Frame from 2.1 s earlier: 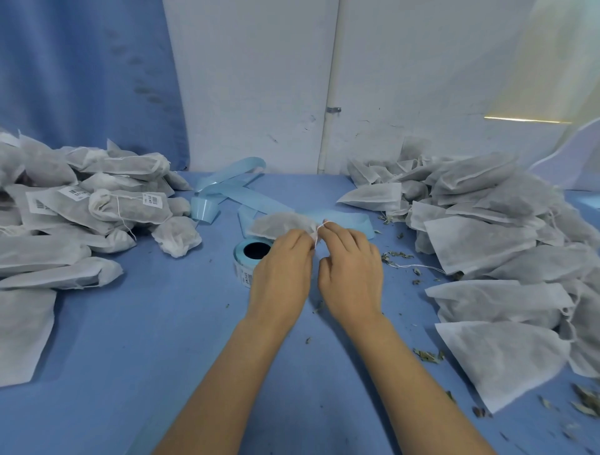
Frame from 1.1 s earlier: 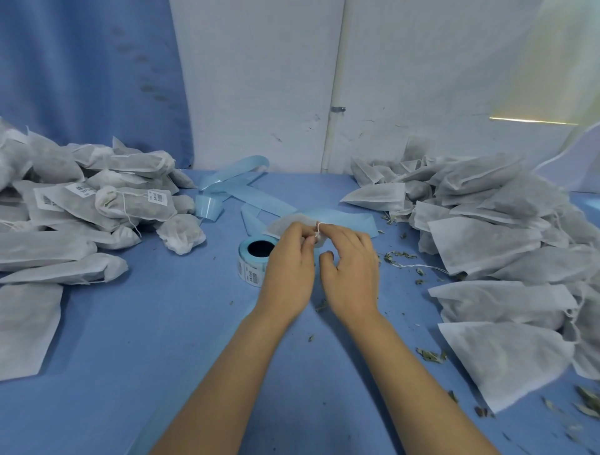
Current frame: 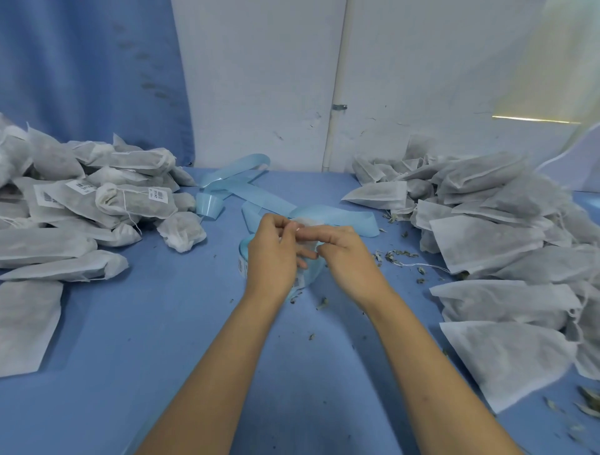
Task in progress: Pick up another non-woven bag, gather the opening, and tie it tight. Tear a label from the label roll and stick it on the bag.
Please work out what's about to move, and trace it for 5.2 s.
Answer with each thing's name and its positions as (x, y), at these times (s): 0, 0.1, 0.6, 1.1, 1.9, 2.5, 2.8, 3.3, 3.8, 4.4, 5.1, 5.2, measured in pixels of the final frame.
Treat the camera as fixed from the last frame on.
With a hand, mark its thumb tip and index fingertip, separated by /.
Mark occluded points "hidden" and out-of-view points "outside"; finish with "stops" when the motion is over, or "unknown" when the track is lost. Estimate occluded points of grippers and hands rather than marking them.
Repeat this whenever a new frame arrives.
white non-woven drawstring bag: (305, 231) (303, 231) (300, 229) (309, 231) (301, 224) (290, 212) (286, 214) (282, 216) (280, 215) (271, 216) (299, 277) (300, 274)
blue label roll with trailing backing strip: (246, 255) (246, 255) (246, 255) (246, 255) (246, 255) (246, 255) (246, 255) (246, 255) (246, 255) (281, 268) (267, 247) (267, 247)
left hand: (289, 221)/(294, 226) (287, 221)/(294, 225) (292, 228)/(301, 229) (298, 231)/(306, 236) (278, 216)/(285, 203) (264, 210)/(269, 213) (258, 205)/(264, 200) (280, 212)/(274, 210) (290, 210)/(271, 203) (277, 213)/(262, 195) (285, 262)/(292, 265) (281, 266)/(281, 264)
right hand: (322, 249)/(291, 233) (323, 249)/(293, 231) (325, 244)/(306, 223) (337, 220)/(330, 205) (325, 226)/(329, 204) (311, 227)/(309, 228) (307, 227)/(306, 228) (305, 228)/(303, 227) (301, 232)/(299, 233) (285, 280)/(276, 251) (327, 248)/(328, 244) (326, 244)/(337, 230)

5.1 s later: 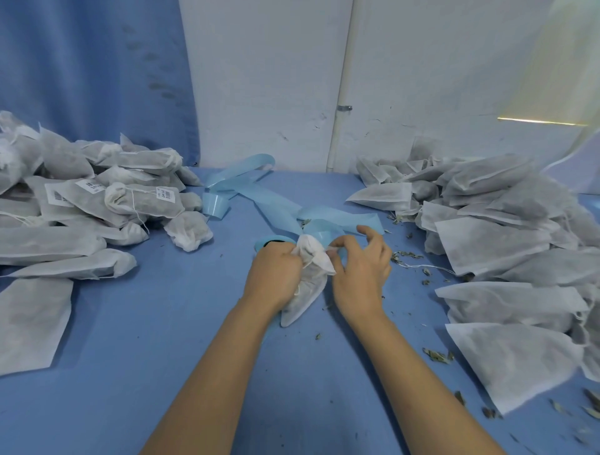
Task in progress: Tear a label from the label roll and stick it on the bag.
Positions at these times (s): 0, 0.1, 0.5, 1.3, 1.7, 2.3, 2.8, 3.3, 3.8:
white non-woven drawstring bag: (306, 277) (306, 274) (309, 273) (301, 262) (295, 230) (296, 234) (295, 233) (296, 233) (323, 211)
white barcode label: hidden hidden hidden (348, 238) (345, 233) (311, 258) (307, 260) (309, 253) (333, 228)
left hand: (291, 262)/(299, 265) (288, 266)/(288, 264) (293, 273)/(290, 266) (285, 264)/(278, 256) (299, 228)/(293, 205) (305, 238)/(295, 208) (305, 235)/(304, 212) (302, 222)/(303, 213) (315, 211)/(321, 239)
right hand: (333, 249)/(334, 244) (332, 244)/(343, 230) (324, 247)/(320, 230) (362, 236)/(357, 230) (360, 241)/(359, 225) (327, 252)/(324, 223) (301, 253)/(307, 219) (289, 249)/(326, 213) (319, 222)/(318, 226)

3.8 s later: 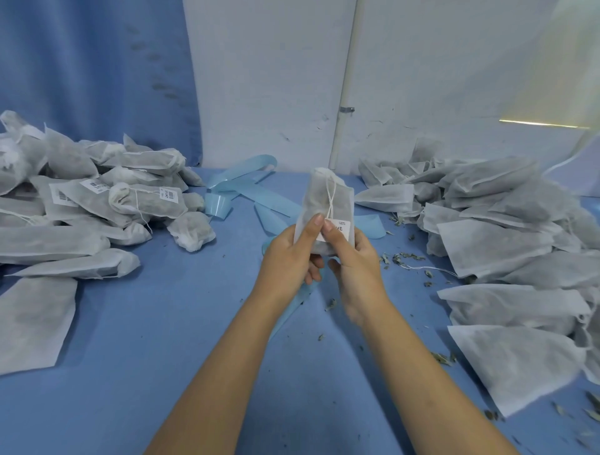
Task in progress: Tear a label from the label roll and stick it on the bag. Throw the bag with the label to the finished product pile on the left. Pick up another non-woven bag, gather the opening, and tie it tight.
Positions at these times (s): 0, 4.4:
white non-woven drawstring bag: (326, 212) (72, 190)
white non-woven drawstring bag: (514, 363) (378, 233)
white barcode label: (336, 230) (49, 177)
left hand: (318, 212)/(324, 240) (331, 242)/(339, 236)
right hand: (322, 223)/(321, 227) (375, 226)/(353, 241)

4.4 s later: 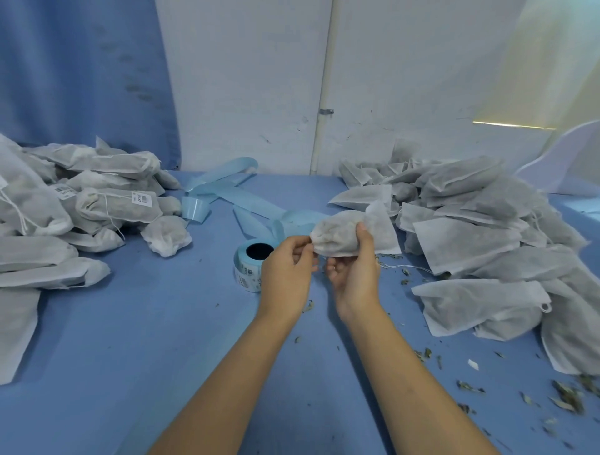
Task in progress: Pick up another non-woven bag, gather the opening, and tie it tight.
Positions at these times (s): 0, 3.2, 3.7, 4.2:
white non-woven drawstring bag: (352, 233) (303, 243) (299, 232) (306, 243)
left hand: (307, 243)/(315, 237) (295, 236)/(303, 241) (288, 233)/(298, 237) (284, 233)/(290, 234)
right hand: (351, 226)/(331, 241) (317, 248)/(304, 249) (313, 245)/(299, 242) (314, 255)/(301, 250)

